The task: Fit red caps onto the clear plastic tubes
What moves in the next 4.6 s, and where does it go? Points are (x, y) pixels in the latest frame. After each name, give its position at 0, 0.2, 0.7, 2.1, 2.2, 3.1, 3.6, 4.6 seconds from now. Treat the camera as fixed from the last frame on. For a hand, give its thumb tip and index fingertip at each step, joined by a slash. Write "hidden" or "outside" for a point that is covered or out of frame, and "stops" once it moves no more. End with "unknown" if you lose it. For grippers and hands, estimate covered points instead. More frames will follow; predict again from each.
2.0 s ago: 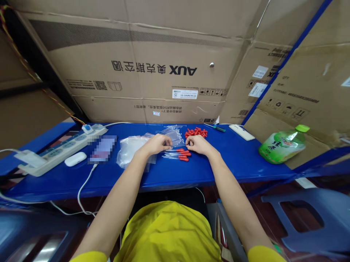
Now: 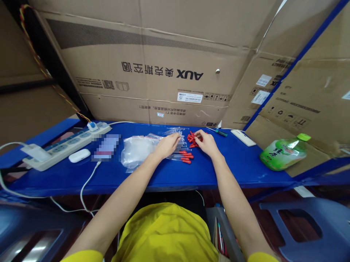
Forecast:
red cap: (195, 137) (192, 137) (187, 137) (186, 140) (186, 140) (187, 137) stops
right hand: (196, 138)/(194, 136) (193, 137)/(191, 137) (185, 138)/(189, 139) (184, 144)/(186, 142) (184, 143)/(186, 142) (187, 139)/(187, 137) stops

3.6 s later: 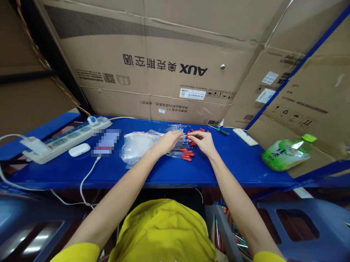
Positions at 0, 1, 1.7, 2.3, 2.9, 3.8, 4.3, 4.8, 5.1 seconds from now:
red cap: (189, 135) (188, 134) (189, 134) (188, 135) (189, 137) (183, 149) (182, 146) stops
clear plastic tube: (183, 135) (182, 135) (182, 135) (182, 135) (182, 136) (175, 149) (174, 147) (174, 147) hidden
left hand: (183, 137)/(183, 141) (184, 137)/(184, 140) (183, 136)/(184, 137) (183, 136)/(183, 141) (184, 136)/(184, 141) (177, 149)/(177, 148) (177, 143)/(177, 144) (177, 135)/(178, 136) (177, 144)/(177, 144)
right hand: (188, 137)/(188, 135) (188, 136)/(188, 135) (188, 135)/(189, 134) (188, 137)/(188, 137) (187, 137)/(188, 137) (184, 145)/(185, 149) (191, 138)/(192, 142) (188, 146)/(189, 146) (186, 146)/(189, 146)

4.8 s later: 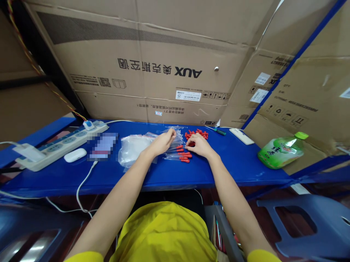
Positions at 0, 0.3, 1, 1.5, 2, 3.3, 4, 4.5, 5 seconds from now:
red cap: hidden hidden (196, 139) (196, 142) (189, 134) (185, 135) stops
left hand: (175, 137)/(176, 138) (175, 145)/(174, 146) (177, 143)/(176, 145) (178, 139)/(179, 139) (178, 138)/(177, 142) (182, 139)/(181, 143) (180, 142)/(178, 144) stops
right hand: (185, 148)/(187, 147) (184, 147)/(187, 147) (193, 138)/(194, 140) (196, 145)/(196, 144) (189, 135)/(189, 133) (183, 138)/(184, 136) (182, 141)/(183, 139) (183, 140)/(183, 137) (185, 139)/(184, 138)

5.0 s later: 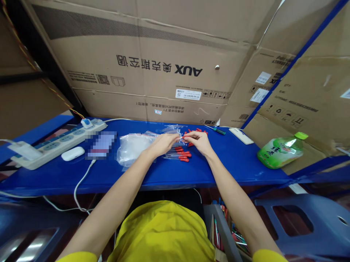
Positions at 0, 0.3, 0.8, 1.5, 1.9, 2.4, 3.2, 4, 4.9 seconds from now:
red cap: (185, 136) (185, 136) (184, 137) (186, 135) (186, 135) (186, 136) (179, 149) stops
clear plastic tube: (179, 137) (179, 137) (178, 137) (179, 135) (180, 137) (180, 137) (171, 149) (171, 151) hidden
red cap: hidden hidden hidden hidden hidden hidden hidden (190, 142) (188, 134)
left hand: (179, 139)/(177, 143) (179, 140)/(177, 144) (180, 140)/(179, 144) (178, 138)/(178, 140) (178, 138)/(179, 142) (178, 138)/(177, 143) (171, 147)/(172, 147) (176, 137)/(176, 138) (178, 138)/(177, 142)
right hand: (184, 139)/(184, 137) (184, 140)/(184, 138) (182, 141)/(183, 139) (185, 137)/(185, 134) (186, 138)/(185, 137) (184, 139)/(184, 138) (188, 137)/(189, 140) (188, 145)/(192, 140) (188, 135)/(189, 135)

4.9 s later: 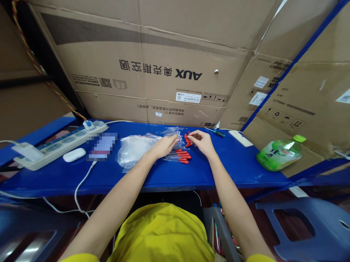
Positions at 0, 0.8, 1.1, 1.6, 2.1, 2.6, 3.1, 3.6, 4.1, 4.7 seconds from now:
red cap: (188, 136) (185, 138) (184, 138) (184, 139) (184, 137) (185, 138) (185, 138) (185, 140) (183, 147) (181, 150)
clear plastic tube: (177, 138) (179, 138) (178, 139) (178, 139) (178, 138) (179, 138) (179, 138) (179, 140) (175, 148) (172, 151)
left hand: (178, 140)/(177, 144) (181, 140)/(179, 145) (181, 140)/(179, 145) (180, 142)/(179, 145) (179, 140)/(180, 141) (179, 140)/(178, 144) (179, 141)/(177, 145) (180, 141)/(179, 145) (177, 144)/(176, 147) (175, 148)/(176, 149)
right hand: (188, 137)/(189, 137) (183, 140)/(183, 140) (182, 140)/(183, 140) (182, 141)/(182, 141) (183, 139)/(183, 138) (185, 139)/(185, 139) (184, 141)/(184, 140) (183, 141)/(183, 140) (181, 148)/(182, 147) (186, 148)/(187, 148)

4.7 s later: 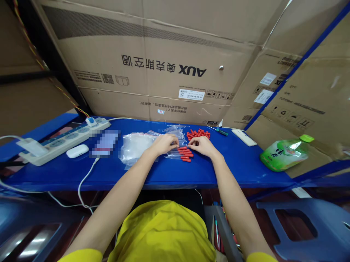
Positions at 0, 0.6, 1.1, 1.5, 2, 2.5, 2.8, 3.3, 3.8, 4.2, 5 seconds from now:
red cap: hidden hidden (191, 147) (187, 139) (191, 142) (186, 135) (186, 135) (186, 136) (186, 136) (186, 137) (188, 135)
left hand: (177, 146)/(178, 146) (181, 142)/(182, 140) (180, 144)/(181, 143) (183, 141)/(183, 142) (180, 136)/(181, 139) (181, 136)/(180, 139) (182, 137)/(181, 139) (183, 138)/(183, 140) (182, 139)/(182, 142) stops
right hand: (188, 146)/(189, 146) (190, 143)/(189, 143) (190, 149)/(191, 149) (186, 141)/(186, 139) (189, 144)/(189, 142) (186, 137)/(185, 136) (186, 138)/(185, 137) (185, 138)/(185, 138) (184, 139)/(184, 139) (184, 139)/(183, 139) (188, 136)/(188, 136)

